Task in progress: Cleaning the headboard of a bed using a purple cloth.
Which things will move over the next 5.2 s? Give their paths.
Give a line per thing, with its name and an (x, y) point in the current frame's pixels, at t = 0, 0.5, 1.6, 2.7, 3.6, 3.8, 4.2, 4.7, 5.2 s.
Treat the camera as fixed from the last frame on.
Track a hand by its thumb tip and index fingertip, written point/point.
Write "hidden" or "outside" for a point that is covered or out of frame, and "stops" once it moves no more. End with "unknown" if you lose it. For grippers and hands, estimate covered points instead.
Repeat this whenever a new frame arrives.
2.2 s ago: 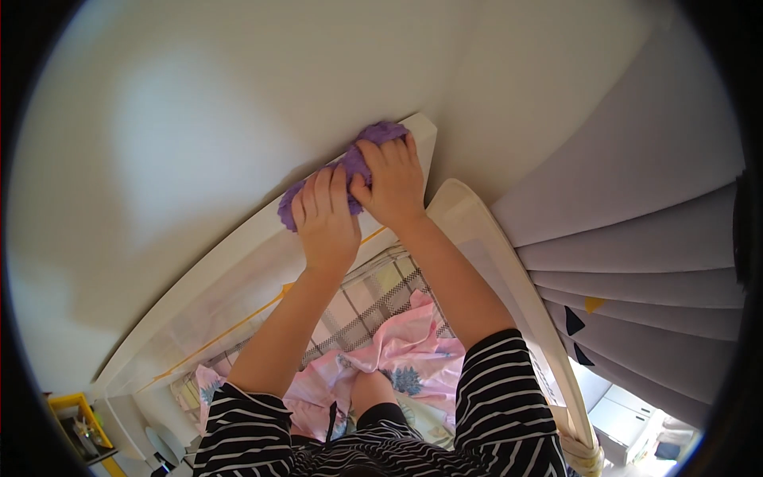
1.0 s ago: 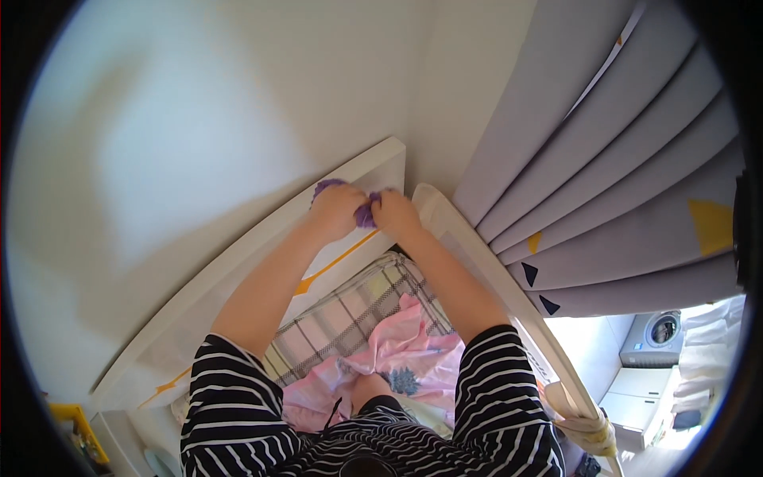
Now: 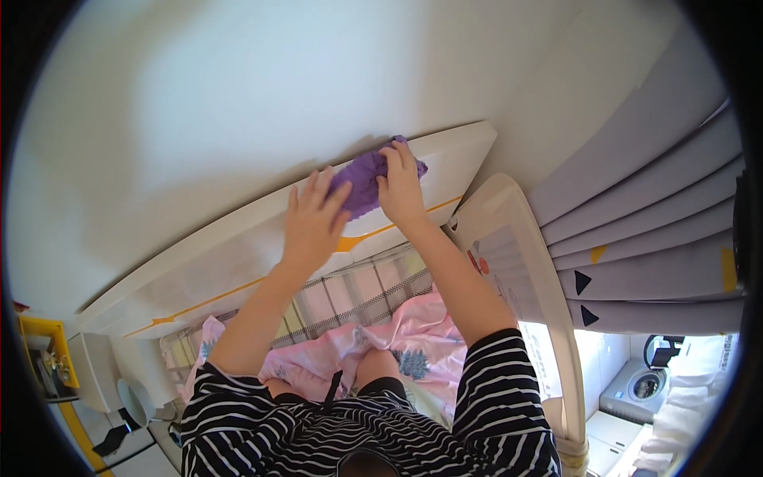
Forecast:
purple cloth: (366, 180) (369, 170) (427, 148) (312, 213) (444, 146) (444, 146) (436, 160) (350, 200) (308, 222)
left hand: (329, 207)/(329, 174) (351, 201)/(362, 170) (438, 156)/(447, 133) (293, 227)/(303, 210) (447, 160)/(465, 146) (457, 158)/(475, 147) (447, 171)/(462, 162) (349, 211)/(369, 197) (296, 234)/(309, 217)
right hand: (376, 176)/(381, 148) (373, 175)/(368, 155) (459, 136)/(463, 122) (309, 223)/(340, 201) (459, 149)/(483, 139) (469, 150)/(487, 141) (459, 172)/(469, 161) (361, 212)/(381, 195) (314, 236)/(330, 212)

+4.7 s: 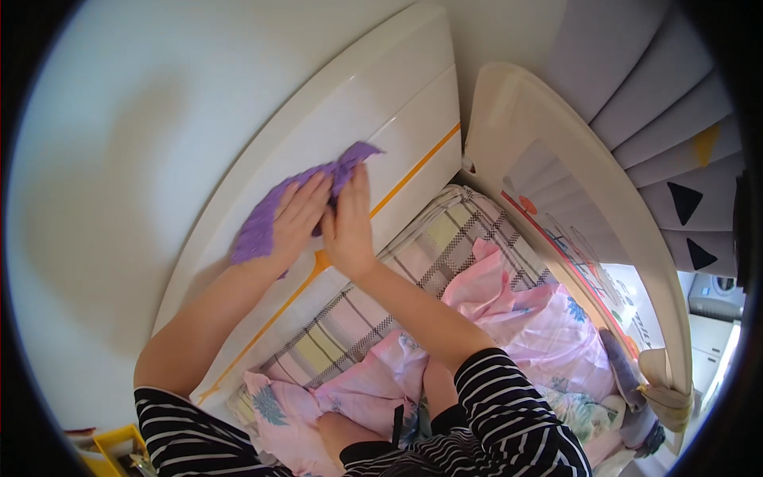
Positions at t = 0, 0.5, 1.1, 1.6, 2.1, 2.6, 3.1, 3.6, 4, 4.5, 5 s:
purple cloth: (298, 200) (268, 250) (263, 268) (311, 346) (232, 297) (252, 255) (292, 255) (310, 253) (340, 238) (301, 272) (296, 287)
left hand: (304, 216)/(319, 185) (264, 269)/(268, 243) (268, 283)/(272, 265) (289, 345)/(288, 335) (200, 300)/(196, 283) (264, 268)/(257, 250) (300, 270)/(305, 250) (316, 264)/(318, 246) (348, 250)/(353, 229) (305, 286)/(315, 266) (295, 302)/(301, 282)
right hand: (324, 208)/(340, 174) (285, 263)/(285, 227) (285, 266)/(278, 244) (304, 329)/(305, 318) (237, 283)/(253, 247) (266, 244)/(253, 237) (310, 254)/(309, 237) (333, 248)/(327, 235) (366, 226)/(363, 214) (317, 265)/(317, 251) (310, 282)/(310, 267)

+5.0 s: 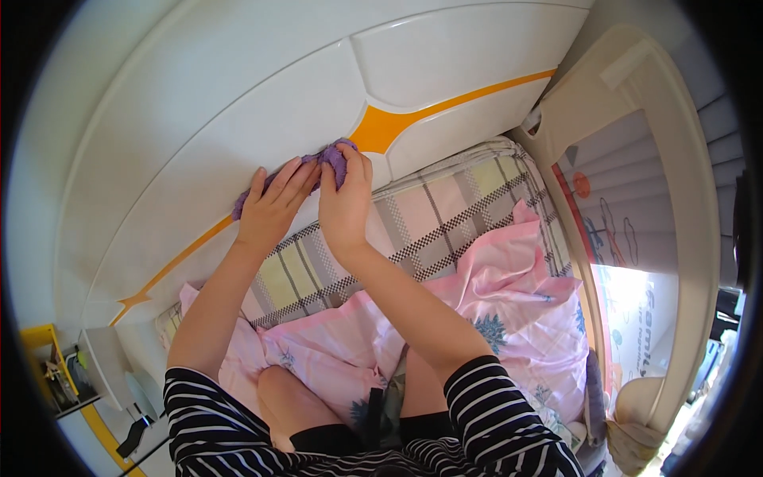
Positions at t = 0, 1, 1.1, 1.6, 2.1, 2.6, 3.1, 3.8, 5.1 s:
purple cloth: (300, 172) (286, 209) (296, 228) (359, 133) (411, 117) (362, 167) (323, 174) (262, 213) (371, 184)
left hand: (286, 196)/(308, 169) (268, 225)/(277, 203) (262, 237)/(268, 219) (333, 162)/(344, 143) (397, 149)/(407, 120) (331, 193)/(346, 167) (309, 209)/(299, 183) (248, 244)/(248, 223) (371, 202)/(381, 186)
right hand: (326, 168)/(335, 146) (300, 205)/(300, 183) (310, 223)/(311, 210) (365, 150)/(386, 110) (414, 131)/(428, 108) (361, 172)/(376, 160) (317, 179)/(332, 169) (257, 215)/(274, 201) (387, 189)/(389, 186)

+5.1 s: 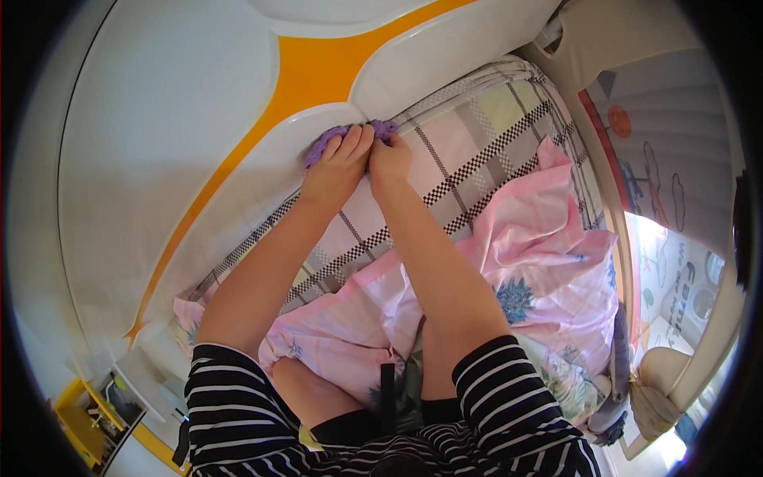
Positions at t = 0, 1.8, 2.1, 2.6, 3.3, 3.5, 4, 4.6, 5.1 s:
purple cloth: (348, 136) (390, 25) outside outside outside outside (376, 57) (326, 127) (349, 147)
left hand: (351, 160)/(361, 138) (347, 98)/(364, 65) (470, 25)/(489, 1) (461, 29)/outside (507, 9)/outside (484, 26)/(503, 8) (341, 116)/(356, 83) (324, 169)/(336, 144) (347, 180)/(355, 160)
right hand: (371, 137)/(373, 132) (402, 33)/(441, 8) outside outside outside outside (395, 60)/(420, 36) (347, 139)/(342, 115) (368, 154)/(362, 141)

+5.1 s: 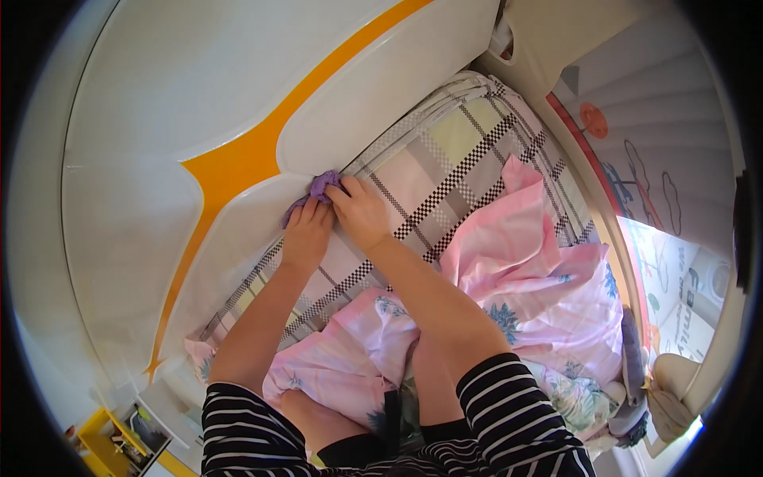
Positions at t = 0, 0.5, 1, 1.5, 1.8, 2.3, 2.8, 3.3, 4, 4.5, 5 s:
purple cloth: (315, 194) (357, 211) (321, 241) (365, 66) (435, 38) (437, 18) (482, 10) (481, 44) (374, 130) (344, 93) (312, 280)
left hand: (320, 225)/(325, 204) (313, 239)/(333, 210) (278, 271)/(284, 229) (310, 143)/(323, 98) (380, 92)/(401, 55) (371, 90)/(388, 50) (434, 45)/(459, 17) (433, 73)/(454, 51) (315, 183)/(329, 158) (282, 176)/(294, 136) (239, 305)/(260, 266)
right hand: (332, 200)/(323, 189) (359, 185)/(358, 182) (329, 244)/(351, 191) (331, 107)/(363, 56) (402, 64)/(436, 27) (401, 37)/(429, 9) (464, 14)/(475, 4) (463, 49)/(471, 39) (338, 154)/(365, 126) (299, 137)/(328, 99) (346, 254)/(347, 186)

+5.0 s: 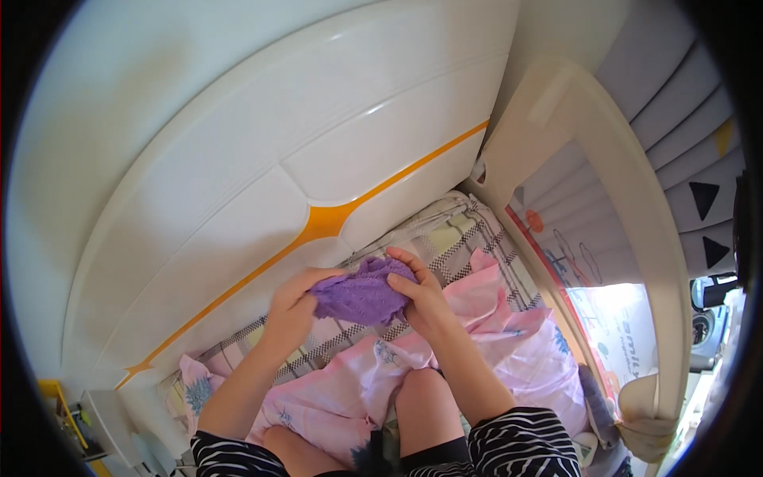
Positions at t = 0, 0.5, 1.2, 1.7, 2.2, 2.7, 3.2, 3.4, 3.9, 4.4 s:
purple cloth: (361, 293) (340, 61) (494, 28) (412, 61) (492, 32) (460, 110) (471, 87) (473, 108) (429, 111) (336, 42)
left hand: (311, 302)/(336, 278) (298, 150)/(300, 72) (482, 38)/(498, 15) (375, 71)/(406, 41) (478, 36)/(498, 15) (432, 115)/(455, 99) (446, 89)/(467, 72) (459, 113)/(479, 97) (386, 123)/(420, 100) (281, 116)/(300, 59)
right hand: (383, 280)/(384, 249) (316, 79)/(327, 37) (492, 35)/(503, 28) (375, 84)/(421, 64) (475, 41)/(500, 27) (443, 117)/(465, 104) (445, 92)/(480, 83) (461, 113)/(482, 106) (410, 115)/(438, 112) (313, 76)/(330, 36)

